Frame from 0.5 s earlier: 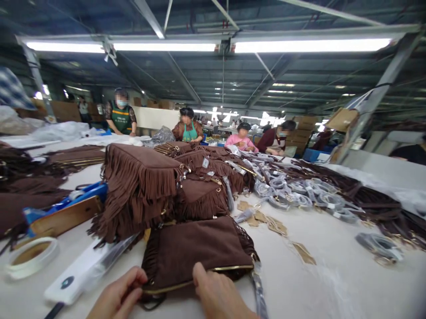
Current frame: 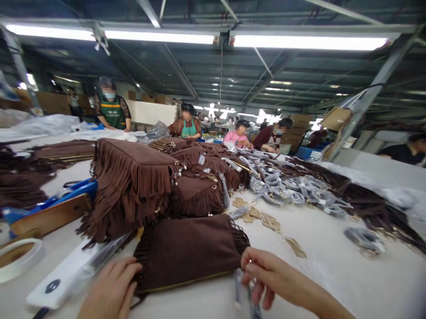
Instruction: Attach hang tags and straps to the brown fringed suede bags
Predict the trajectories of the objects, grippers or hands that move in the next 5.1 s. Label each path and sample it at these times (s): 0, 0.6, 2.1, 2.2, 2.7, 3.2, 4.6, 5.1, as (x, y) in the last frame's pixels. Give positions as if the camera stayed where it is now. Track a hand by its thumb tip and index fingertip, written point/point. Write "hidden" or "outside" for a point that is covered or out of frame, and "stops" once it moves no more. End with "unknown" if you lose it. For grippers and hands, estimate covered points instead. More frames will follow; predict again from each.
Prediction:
brown fringed suede bag: (190, 251) (182, 252) (184, 243) (181, 247) (178, 248) (176, 250) (183, 248) (182, 247)
kraft paper hang tag: (296, 247) (296, 247) (319, 243) (329, 247) (272, 285) (270, 278) hidden hidden
plastic-wrapped wrist strap: (254, 303) (254, 303) (254, 303) (254, 303) (254, 303) (254, 303) (290, 314) hidden
right hand: (245, 271)/(246, 277) (300, 267)/(301, 278) (310, 200)/(314, 205) (309, 204)/(308, 206) (261, 245)/(257, 241) (253, 245)/(253, 254) (255, 263)/(254, 272) (249, 286)/(248, 295)

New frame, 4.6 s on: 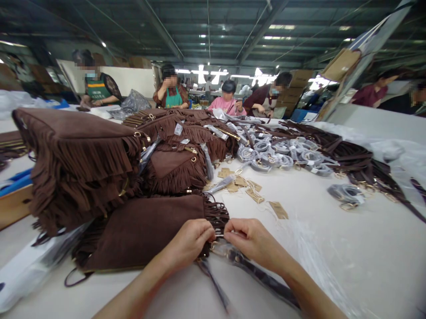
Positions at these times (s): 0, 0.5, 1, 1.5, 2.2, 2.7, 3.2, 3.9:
plastic-wrapped wrist strap: (261, 276) hidden hidden hidden (232, 205) (223, 199) (217, 197) (215, 204)
left hand: (214, 232)/(213, 246) (206, 252)/(213, 249) (208, 246)/(209, 248) (209, 247)/(213, 244) (212, 226)/(209, 235) (211, 225)/(207, 229) (210, 225)/(206, 227) (204, 233)/(208, 231)
right hand: (228, 236)/(227, 244) (222, 256)/(221, 264) (227, 249)/(225, 254) (230, 245)/(226, 253) (230, 235)/(235, 247) (246, 216)/(246, 223) (218, 233)/(220, 241) (210, 238)/(211, 247)

